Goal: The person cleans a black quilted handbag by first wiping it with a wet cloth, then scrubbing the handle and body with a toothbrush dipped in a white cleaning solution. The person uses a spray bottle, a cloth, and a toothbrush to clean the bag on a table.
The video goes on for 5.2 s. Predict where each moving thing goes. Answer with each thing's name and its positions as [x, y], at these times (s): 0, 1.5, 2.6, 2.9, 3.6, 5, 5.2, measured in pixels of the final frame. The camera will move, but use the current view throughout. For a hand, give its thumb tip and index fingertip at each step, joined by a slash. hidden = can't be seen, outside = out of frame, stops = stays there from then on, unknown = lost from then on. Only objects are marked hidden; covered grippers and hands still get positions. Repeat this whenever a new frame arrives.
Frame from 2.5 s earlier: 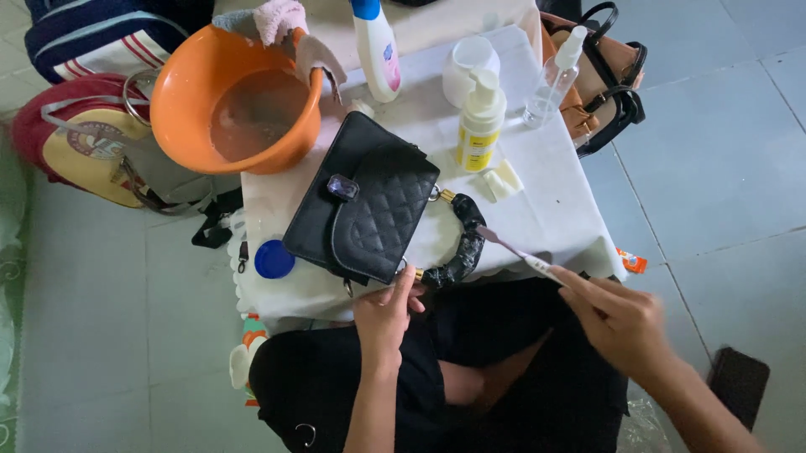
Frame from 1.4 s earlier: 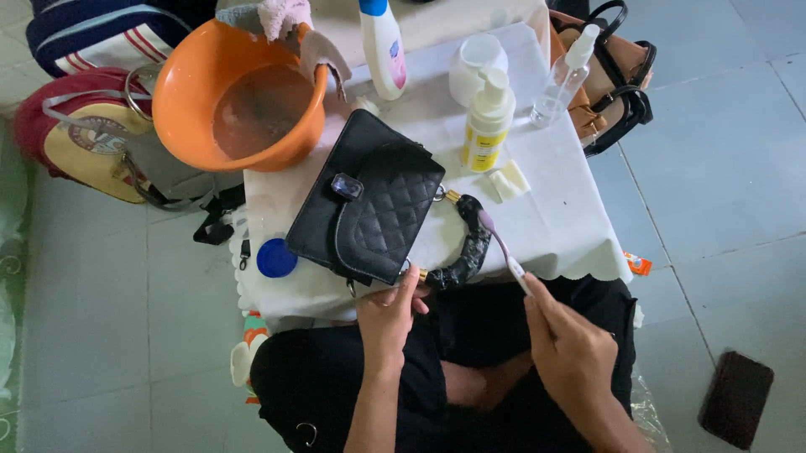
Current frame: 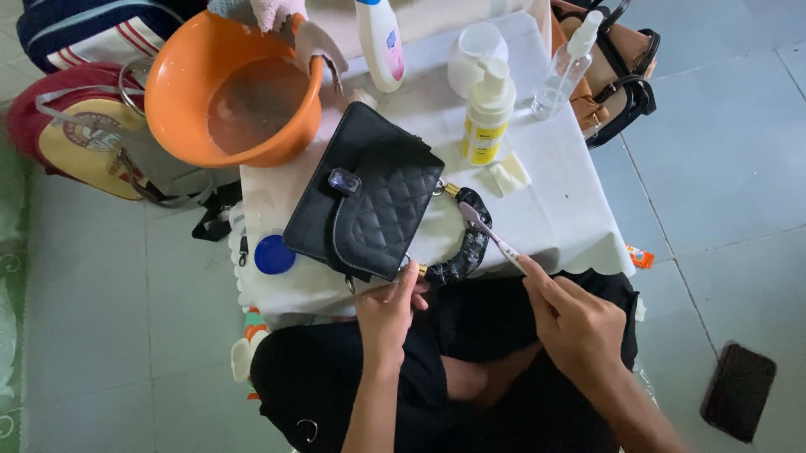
purple and white toothbrush: [502, 247] [499, 228] [510, 264] [514, 253] [533, 243] [518, 242] [509, 232]
right hand: [535, 280]/[525, 257] [527, 268]/[521, 243] [567, 289]/[540, 270] [587, 270]/[550, 255] [594, 267]/[571, 245] [555, 283]/[544, 255] [544, 269]/[536, 243]

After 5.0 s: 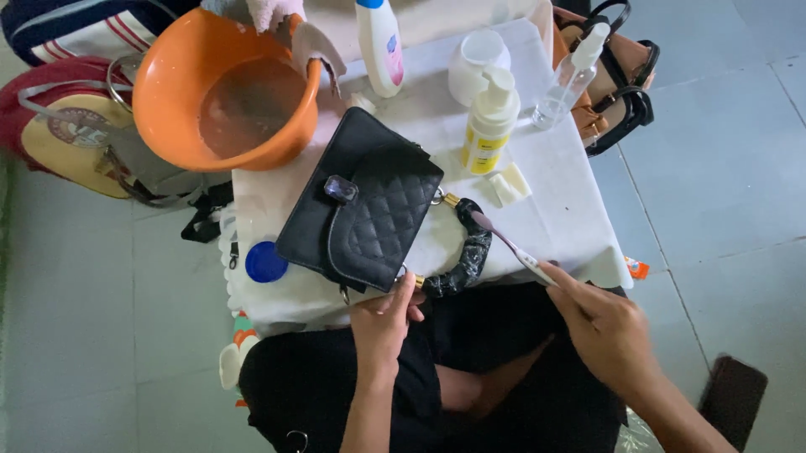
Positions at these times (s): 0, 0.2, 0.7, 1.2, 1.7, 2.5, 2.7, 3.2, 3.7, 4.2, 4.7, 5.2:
purple and white toothbrush: [519, 254] [510, 244] [508, 237] [506, 240] [515, 237] [509, 213] [523, 201] [508, 200] [526, 197] [514, 198] [513, 213] [510, 217]
right hand: [557, 296]/[546, 267] [546, 283]/[537, 255] [541, 279]/[535, 252] [542, 277]/[533, 252] [570, 260]/[544, 241] [567, 213]/[536, 209] [587, 193]/[557, 194] [583, 177]/[538, 184] [602, 187]/[562, 184] [570, 213]/[544, 198] [567, 228]/[544, 211] [565, 235]/[541, 223]

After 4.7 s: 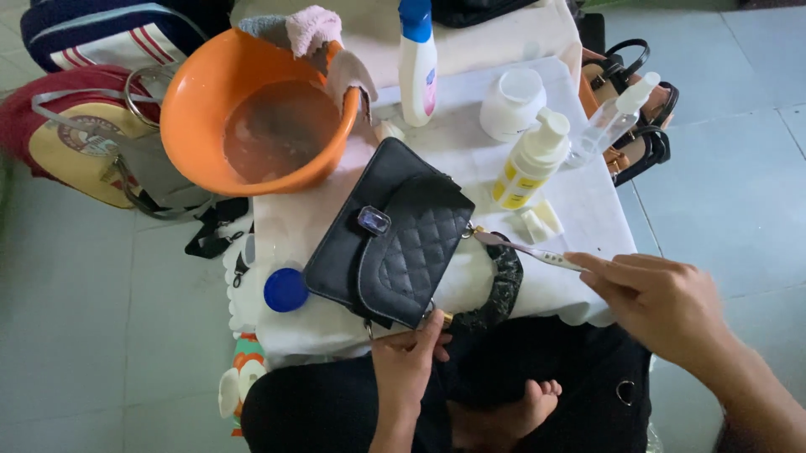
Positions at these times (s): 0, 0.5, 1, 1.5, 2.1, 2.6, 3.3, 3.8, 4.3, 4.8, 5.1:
purple and white toothbrush: [539, 254] [535, 258] [535, 256] [542, 266] [546, 277] [542, 280] [530, 277] [535, 272] [543, 276] [539, 272] [547, 289]
right hand: [595, 274]/[571, 255] [591, 280]/[567, 266] [585, 280]/[570, 266] [586, 300]/[572, 279] [591, 314]/[580, 289] [582, 314]/[570, 289] [579, 304]/[562, 285] [584, 307]/[569, 284] [589, 310]/[579, 289] [578, 312]/[568, 286] [585, 324]/[574, 300]

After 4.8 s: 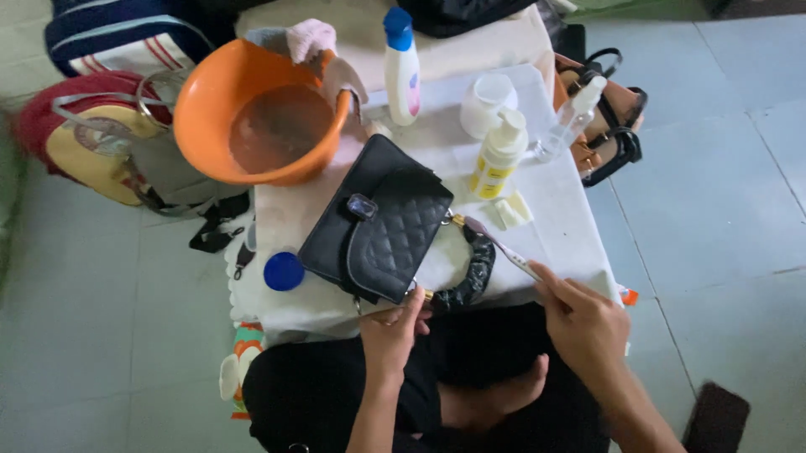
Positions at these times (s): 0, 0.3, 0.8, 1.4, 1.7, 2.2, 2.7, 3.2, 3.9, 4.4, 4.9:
purple and white toothbrush: [514, 257] [521, 272] [514, 255] [508, 258] [519, 267] [525, 267] [519, 275] [511, 271] [519, 232] [515, 216] [508, 224]
right hand: [548, 292]/[539, 268] [555, 302]/[545, 281] [554, 281]/[538, 262] [546, 291]/[532, 266] [558, 295]/[549, 275] [560, 299]/[553, 280] [557, 310]/[545, 288] [541, 308]/[537, 286] [571, 242]/[554, 236] [559, 214]/[542, 206] [551, 219]/[531, 215]

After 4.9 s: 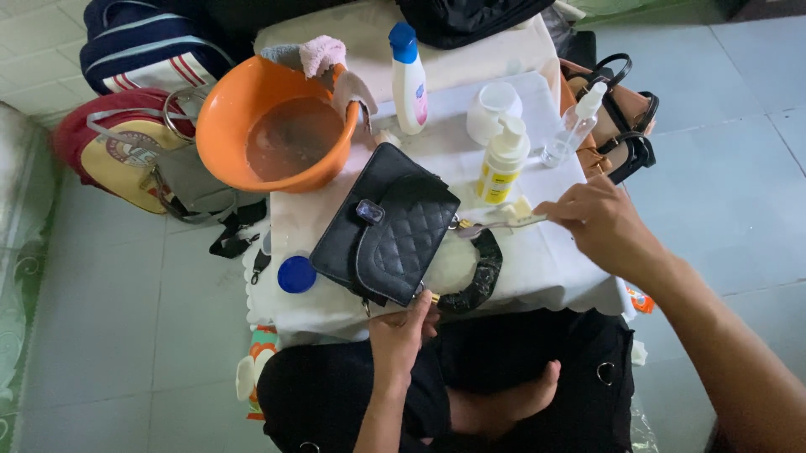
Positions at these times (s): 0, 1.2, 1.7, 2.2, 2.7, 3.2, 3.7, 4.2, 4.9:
purple and white toothbrush: [514, 223] [525, 299] [520, 303] [527, 297] [535, 304] [538, 308] [522, 295] [520, 310] [523, 315]
right hand: [557, 218]/[537, 213] [561, 318]/[549, 304] [557, 319]/[547, 306] [561, 312]/[551, 300] [575, 320]/[563, 306] [575, 327]/[567, 311] [571, 320]/[552, 297] [559, 333]/[548, 315] [561, 340]/[548, 320]

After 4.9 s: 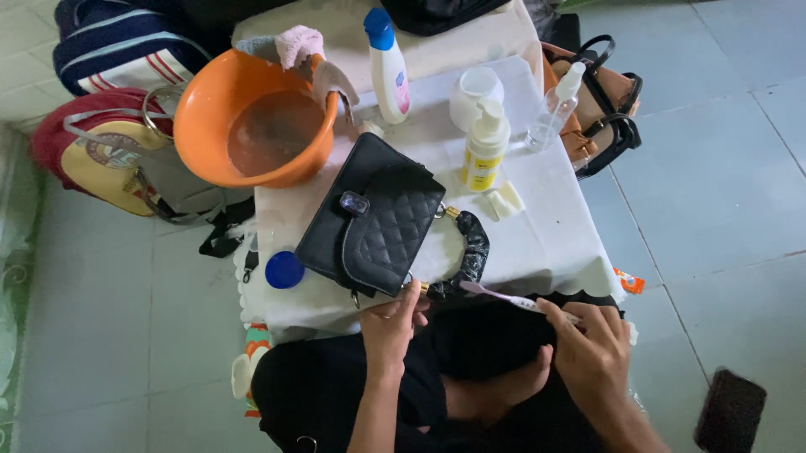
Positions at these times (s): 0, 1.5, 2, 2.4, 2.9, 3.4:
purple and white toothbrush: [516, 301] [491, 311] [514, 294] [524, 254] [520, 250] [519, 246]
right hand: [554, 325]/[541, 305] [541, 329]/[519, 310] [557, 310]/[541, 296] [565, 274]/[551, 257] [559, 271]/[545, 255] [555, 269]/[544, 253]

